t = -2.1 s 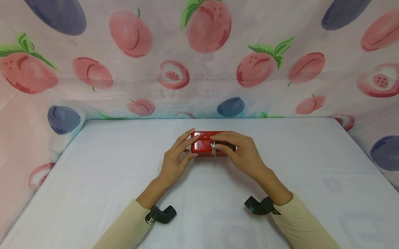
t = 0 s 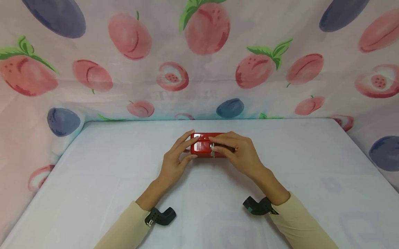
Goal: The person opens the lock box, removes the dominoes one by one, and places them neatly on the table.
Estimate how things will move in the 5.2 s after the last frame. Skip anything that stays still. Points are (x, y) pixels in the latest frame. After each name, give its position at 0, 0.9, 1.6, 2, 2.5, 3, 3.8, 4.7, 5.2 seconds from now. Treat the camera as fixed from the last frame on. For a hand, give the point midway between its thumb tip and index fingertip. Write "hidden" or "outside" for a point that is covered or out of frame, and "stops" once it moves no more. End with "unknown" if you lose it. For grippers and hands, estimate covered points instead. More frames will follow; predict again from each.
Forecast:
right hand: (213, 146) (214, 146) (215, 146) (215, 147) (214, 146) (213, 148) (214, 148) (216, 146) (230, 135)

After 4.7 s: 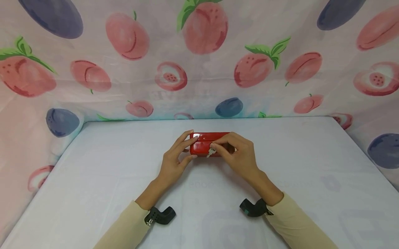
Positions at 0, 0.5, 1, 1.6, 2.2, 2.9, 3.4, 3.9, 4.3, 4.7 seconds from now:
small silver keys on a ring: (212, 151) (212, 151) (211, 153) (212, 154) (212, 154) (213, 159) (212, 165) (211, 168) (210, 171) (210, 173)
left hand: (197, 147) (197, 147) (196, 146) (194, 143) (193, 143) (193, 146) (194, 149) (194, 153) stops
right hand: (215, 146) (229, 134) (231, 141) (230, 142) (232, 142) (232, 145) (231, 147) (230, 151) stops

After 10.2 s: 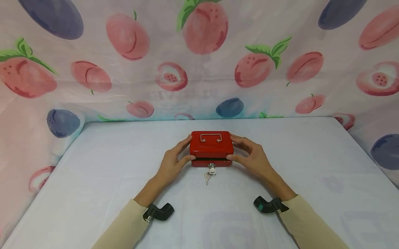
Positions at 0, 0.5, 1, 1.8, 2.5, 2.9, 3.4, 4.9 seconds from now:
left hand: (195, 147) (194, 148) (194, 148) (193, 148) (192, 145) (193, 144) (194, 141) (191, 129)
right hand: (230, 148) (230, 150) (231, 148) (231, 146) (233, 143) (233, 142) (233, 139) (232, 125)

